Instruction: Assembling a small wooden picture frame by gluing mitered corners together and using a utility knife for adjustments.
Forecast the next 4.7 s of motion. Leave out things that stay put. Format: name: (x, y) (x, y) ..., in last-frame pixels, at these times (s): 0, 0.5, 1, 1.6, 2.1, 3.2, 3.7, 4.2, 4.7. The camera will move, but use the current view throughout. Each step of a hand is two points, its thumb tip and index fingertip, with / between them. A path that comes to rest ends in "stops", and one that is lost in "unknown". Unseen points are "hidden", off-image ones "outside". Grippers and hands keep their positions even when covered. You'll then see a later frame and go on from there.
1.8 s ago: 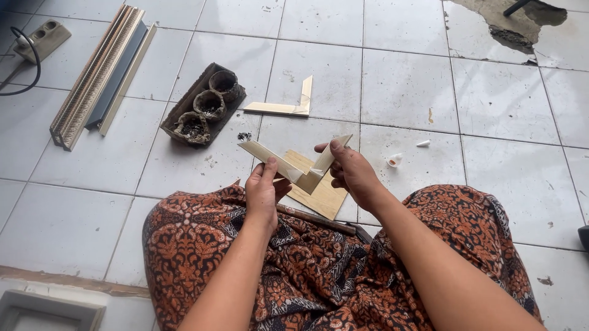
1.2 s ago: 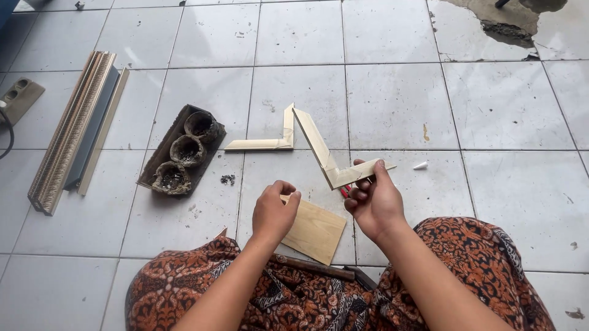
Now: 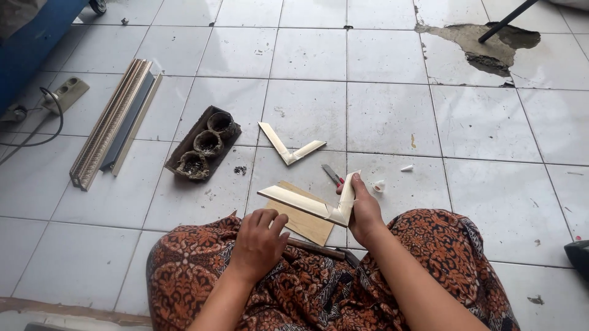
L-shaped wooden frame half: (339, 216) (338, 186) (327, 112) (336, 107) stops
L-shaped wooden frame half: (289, 159) (289, 159) (289, 159) (269, 160) (279, 149) (277, 147) (278, 147) (279, 150) (287, 157)
left hand: (285, 231)/(284, 219) (307, 209)/(294, 201) (305, 128)/(316, 140) (278, 158)/(289, 154) (310, 167)/(319, 144) (313, 159)/(316, 151) (312, 158)/(312, 158) (302, 150)/(304, 144) (305, 157)/(310, 158)
right hand: (359, 176)/(340, 189) (352, 150)/(324, 167) (311, 149)/(313, 147) (335, 151)/(343, 140) (328, 149)/(315, 154) (325, 152)/(313, 161) (326, 151)/(312, 162) (315, 163)/(316, 158) (322, 160)/(319, 163)

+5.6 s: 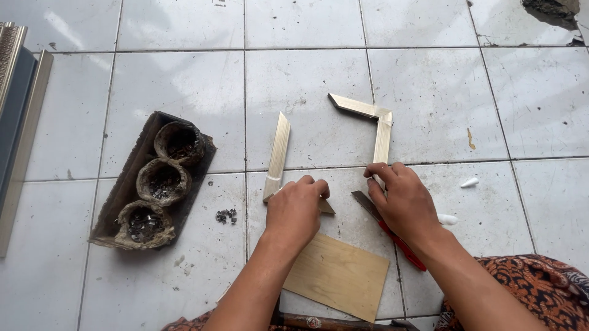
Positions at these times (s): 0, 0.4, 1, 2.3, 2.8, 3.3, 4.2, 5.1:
L-shaped wooden frame half: (385, 116) (337, 134) (334, 134) (350, 138) (339, 135) (345, 137) (349, 136) (338, 137)
left hand: (313, 211)/(322, 197) (332, 180)/(328, 175) (335, 200)/(323, 176) (337, 200)/(329, 180) (335, 201)/(329, 181) (336, 203)/(330, 182) (333, 199)/(328, 183) (337, 203)/(332, 191)
right hand: (372, 180)/(370, 173) (340, 206)/(341, 185) (337, 215)/(349, 206) (344, 215)/(354, 207) (345, 224)/(358, 218) (345, 211)/(367, 204) (345, 228)/(360, 218) (351, 213)/(361, 211)

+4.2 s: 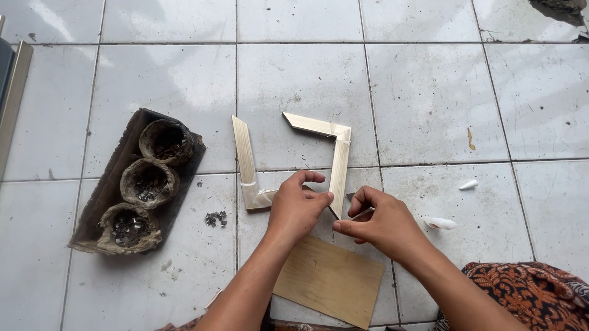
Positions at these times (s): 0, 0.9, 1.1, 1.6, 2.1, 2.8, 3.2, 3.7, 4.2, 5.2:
L-shaped wooden frame half: (343, 133) (332, 134) (332, 134) (334, 142) (338, 144) (322, 129) (319, 123) (320, 124) (317, 124) (302, 116)
left hand: (326, 199)/(321, 182) (330, 203)/(325, 189) (335, 203)/(327, 190) (340, 210)/(333, 198) (335, 196)/(338, 204) (308, 209)/(306, 188) (311, 208)/(305, 198) (315, 206)/(308, 200) (312, 208)/(309, 200) (317, 207)/(324, 188)
right hand: (338, 229)/(353, 218) (345, 212)/(355, 211) (347, 197)/(349, 193) (354, 191)/(357, 191) (344, 191)/(343, 207) (334, 202)/(339, 193) (325, 197)/(332, 198) (328, 194)/(334, 212) (326, 192)/(332, 209) (343, 206)/(331, 214)

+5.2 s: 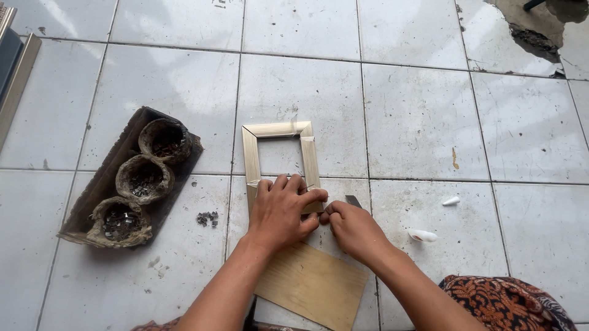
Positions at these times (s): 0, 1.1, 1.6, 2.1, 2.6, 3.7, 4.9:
small white glue bottle: (422, 235) (359, 207) (340, 224) stops
left hand: (314, 216)/(321, 198) (311, 208)/(314, 194) stops
right hand: (339, 217)/(327, 224) (349, 206)/(349, 198) (337, 233)/(346, 235) (336, 232)/(342, 232) stops

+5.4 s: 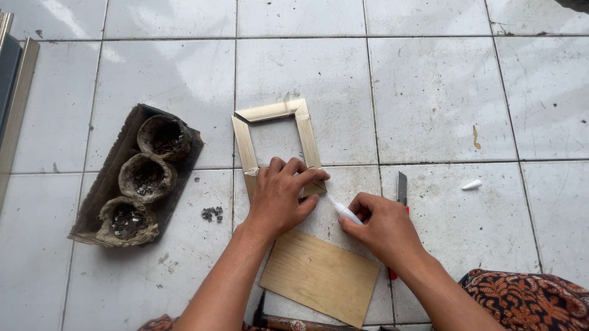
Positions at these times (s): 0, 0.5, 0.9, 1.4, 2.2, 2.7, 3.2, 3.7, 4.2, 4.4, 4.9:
L-shaped wooden frame half: (299, 107) (298, 106) (298, 106) (297, 107) (296, 107) (295, 107) (295, 107) (296, 107) (295, 107) (288, 105) (265, 103)
small white glue bottle: (346, 213) (345, 212) (347, 213) (347, 213) (346, 212) (346, 211) (346, 211) (349, 208) (362, 199) (407, 175) (436, 182)
left hand: (314, 196)/(323, 177) (313, 196)/(323, 177) (313, 196)/(323, 177) (312, 195)/(323, 177) (313, 194)/(323, 180) (313, 194)/(323, 180) (313, 195)/(323, 180) (312, 194)/(324, 181) (312, 194)/(323, 180) (311, 190)/(321, 175) (310, 176)/(316, 161)
right hand: (344, 223)/(352, 217) (344, 222)/(351, 218) (344, 223)/(351, 218) (345, 223)/(352, 217) (344, 223)/(351, 217) (344, 220)/(350, 216) (345, 219)/(351, 214) (345, 215)/(351, 212) (359, 206)/(366, 199) (401, 184)/(411, 173) (429, 195)/(454, 178)

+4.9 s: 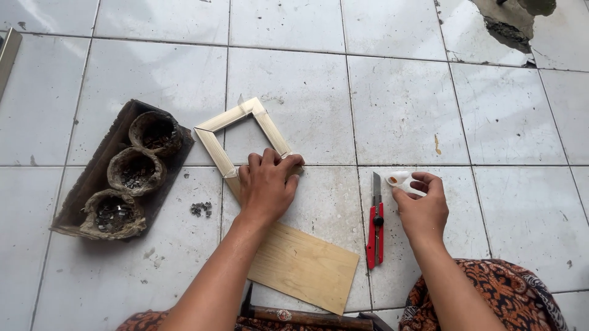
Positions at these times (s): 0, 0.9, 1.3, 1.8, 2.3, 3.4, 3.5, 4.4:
L-shaped wooden frame half: (254, 106) (245, 106) (246, 106) (252, 106) (272, 113) (328, 183) (299, 194) (253, 196)
L-shaped wooden frame half: (237, 188) (238, 190) (238, 191) (237, 191) (233, 200) (259, 123) (265, 108) (306, 121)
red utility knife: (375, 223) (301, 209) (300, 209) (309, 217) (338, 251) (337, 246) stops
left hand: (293, 175)/(299, 161) (289, 174)/(296, 161) (287, 175)/(297, 161) (288, 175)/(297, 162) (305, 191)/(298, 188) (273, 140)/(240, 131) (269, 138)/(236, 116) (301, 205)/(314, 172)
right hand: (396, 193)/(416, 178) (307, 219)/(305, 230) (306, 222)/(303, 233) (314, 230)/(316, 242) (350, 249)/(343, 228) (328, 175)/(335, 165) (327, 177)/(332, 174) (317, 201)/(323, 180)

